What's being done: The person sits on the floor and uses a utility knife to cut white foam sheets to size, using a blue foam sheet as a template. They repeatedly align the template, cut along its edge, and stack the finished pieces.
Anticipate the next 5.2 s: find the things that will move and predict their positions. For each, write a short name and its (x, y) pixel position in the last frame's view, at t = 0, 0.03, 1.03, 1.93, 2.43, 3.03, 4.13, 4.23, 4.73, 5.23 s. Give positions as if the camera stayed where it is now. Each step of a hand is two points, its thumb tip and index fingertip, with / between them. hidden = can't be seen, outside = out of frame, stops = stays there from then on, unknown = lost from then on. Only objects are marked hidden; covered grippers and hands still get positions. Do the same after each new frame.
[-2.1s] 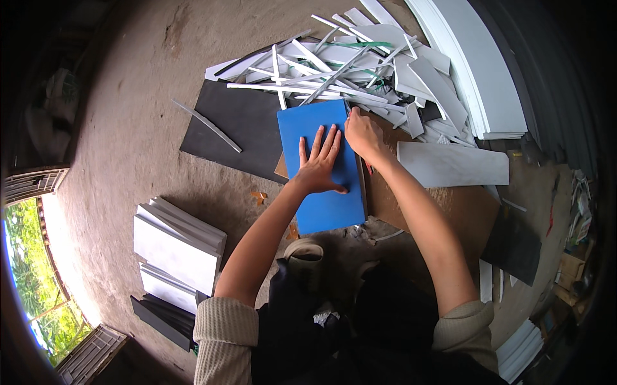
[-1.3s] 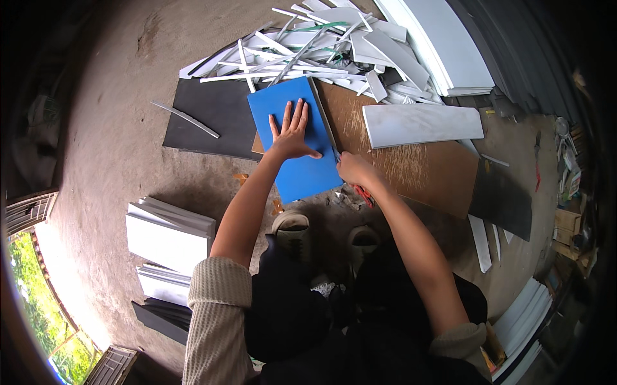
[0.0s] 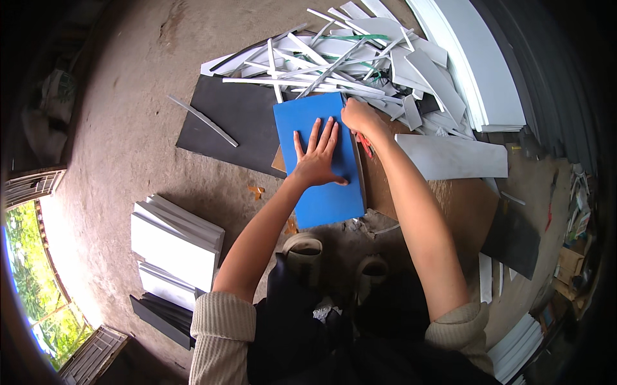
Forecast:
blue foam template sheet: (319, 161) (320, 160) (317, 161) (286, 167) stops
red utility knife: (362, 141) (365, 141) (364, 167) (426, 184) (444, 198) (430, 195) (413, 191) (408, 185) (407, 179) (394, 168)
white foam rectangle: hidden hidden hidden (399, 173) (393, 182) (392, 192) (392, 203) (392, 199) (395, 195) (396, 191)
left hand: (342, 185)/(334, 123) (342, 185)/(334, 124) (349, 161)/(326, 120) (409, 130)/(398, 96) (411, 152)/(422, 129) (418, 154)/(419, 134) (419, 168)/(425, 148) (424, 168)/(425, 146) (442, 160)/(432, 144) (439, 154)/(432, 141)
right hand: (348, 114)/(349, 120) (349, 120)/(351, 127) (353, 159)/(362, 152) (419, 162)/(430, 161) (444, 192)/(445, 186) (430, 193)/(437, 188) (417, 180)/(415, 180) (411, 175)/(412, 175) (409, 184)/(408, 184) (391, 174)/(392, 176)

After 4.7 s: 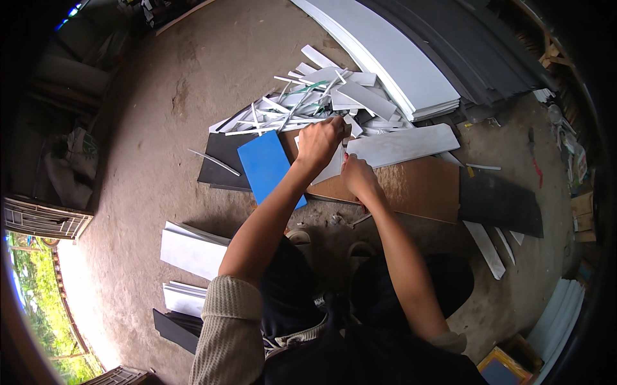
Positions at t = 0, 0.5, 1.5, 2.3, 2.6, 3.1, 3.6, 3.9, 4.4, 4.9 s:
red utility knife: (346, 162) (343, 163) (343, 185) (357, 188) (390, 158) (419, 150) (422, 148) (430, 140) (424, 134) (386, 113)
white foam rectangle: (328, 164) (327, 160) (326, 156) (323, 169) (341, 147) (342, 137) (348, 148) (351, 148) (359, 139) (348, 148)
thin white foam strip: hidden hidden hidden (337, 149) (348, 124) (344, 108) (351, 114) (436, 76) (451, 126) (389, 50)
left hand: (347, 132)/(339, 126) (344, 130)/(338, 125) (341, 133)/(336, 124) (315, 122)/(310, 117) (308, 108)/(295, 105) (306, 110)/(293, 112) (298, 103)/(287, 102) (310, 121)/(292, 105) (312, 123)/(302, 120) (322, 133)/(319, 123)
right hand: (346, 163)/(351, 166) (341, 166)/(346, 170) (339, 189)/(344, 190) (352, 193)/(359, 195) (392, 167)/(393, 167) (413, 151)/(419, 156) (403, 147)/(414, 143) (417, 130)/(421, 132) (430, 118)/(431, 118) (367, 106)/(378, 107)

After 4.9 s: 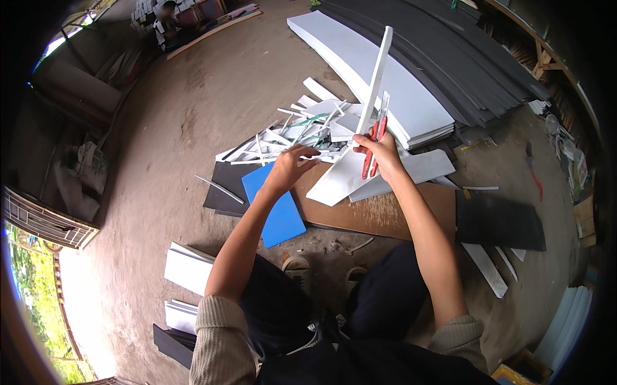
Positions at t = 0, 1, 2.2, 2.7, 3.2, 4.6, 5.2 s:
red utility knife: (375, 142) (372, 142) (358, 154) (350, 182) (335, 201) (322, 210) (321, 197)
white foam rectangle: (340, 177) (334, 174) (277, 187) (268, 188) (276, 210) (271, 221) (249, 197)
thin white foam strip: (376, 82) (261, 111) hidden (357, 156) (361, 176) (350, 177) (348, 170)
left hand: (316, 164)/(314, 154) (333, 138)/(324, 142) (334, 161)/(326, 142) (324, 184)/(323, 168) (320, 206)/(315, 196) (317, 212)/(311, 203) (254, 154)/(245, 144)
right hand: (358, 137)/(368, 137) (360, 145)/(365, 144) (362, 155)/(370, 159) (354, 183)/(365, 190) (337, 206)/(344, 210) (322, 215)/(329, 217) (326, 205)/(332, 191)

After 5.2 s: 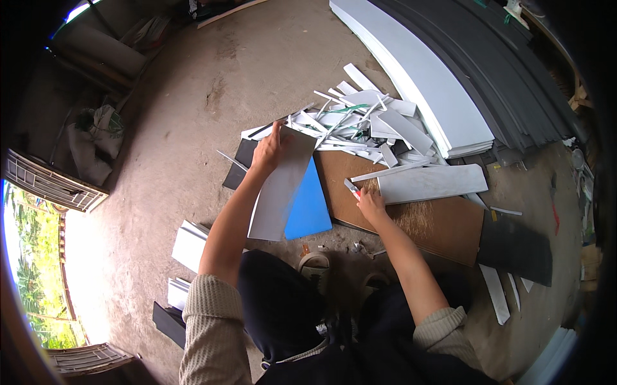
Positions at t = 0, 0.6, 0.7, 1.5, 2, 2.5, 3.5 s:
red utility knife: (357, 194) (361, 208) (361, 208) (361, 208) (361, 208) (361, 208) (400, 208)
white foam rectangle: (281, 185) (270, 157) (253, 163) (186, 309) (190, 296) stops
left hand: (293, 138)/(283, 125) (230, 182)/(228, 186) (219, 195)/(217, 199) (203, 322)/(206, 324) (219, 307)/(209, 317) (227, 260)/(207, 257) (365, 184)/(367, 169)
right hand: (359, 202)/(367, 188) (311, 152)/(313, 152) (295, 154)/(296, 153) (208, 299)/(211, 295) (224, 292)/(215, 285) (260, 203)/(253, 201) (402, 228)/(408, 215)

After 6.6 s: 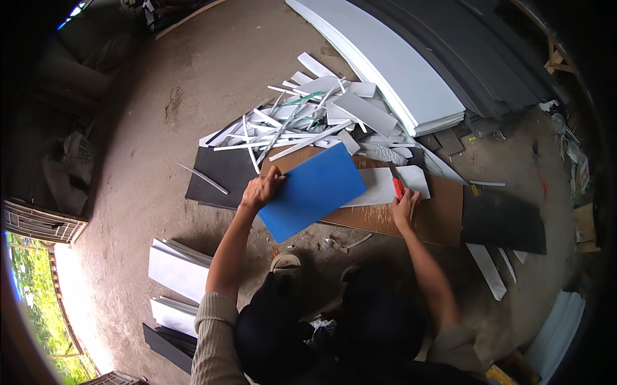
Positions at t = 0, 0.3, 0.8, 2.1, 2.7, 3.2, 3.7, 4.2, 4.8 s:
blue foam template sheet: (310, 192) (326, 193) (326, 193) (329, 184) (328, 183) (327, 180) (327, 181) (327, 182) (331, 178)
long white foam sheet: (374, 187) (386, 184) (397, 183) stops
left hand: (283, 178)/(275, 175) (303, 171)/(299, 164) (283, 198)/(282, 189) (290, 187)/(285, 167) (289, 191)/(286, 177) (284, 189)/(281, 176) (280, 189)/(276, 177) (277, 189)/(275, 174) (348, 202)/(348, 171)
right hand: (396, 197)/(406, 188) (387, 193)/(396, 180) (379, 191)/(385, 181) (382, 189)/(389, 180) (381, 189)/(386, 180) (378, 191)/(380, 179) (373, 193)/(376, 178) (371, 193)/(376, 187) (397, 195)/(407, 185)

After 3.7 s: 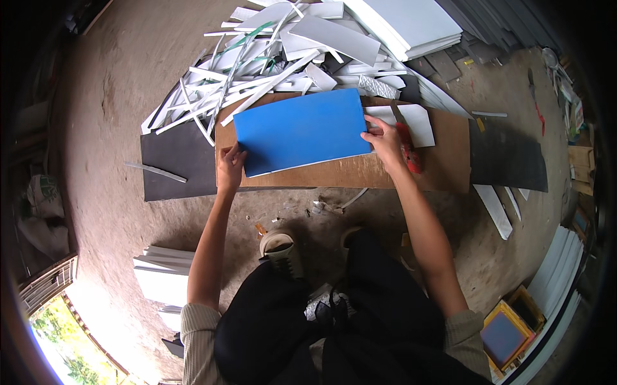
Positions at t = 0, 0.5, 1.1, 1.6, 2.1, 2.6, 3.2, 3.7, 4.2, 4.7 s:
red utility knife: (407, 142) (407, 142) (401, 130) (376, 132) (374, 152) (371, 170) (374, 172) (377, 173) (401, 147) (436, 150)
short white foam offcut: hidden hidden hidden hidden hidden hidden hidden hidden (404, 126) (411, 140)
left hand: (245, 153)/(238, 140) (242, 153)/(235, 135) (334, 153)/(327, 115) (354, 156)/(347, 116) stops
right hand: (363, 136)/(364, 117) (360, 135)/(366, 127) (393, 135)/(404, 122) (367, 129)/(373, 127) (359, 121)/(363, 121) (369, 174)/(372, 171) (362, 120)/(364, 121) (371, 174)/(373, 173) (379, 117)/(386, 106) (415, 117)/(425, 115)

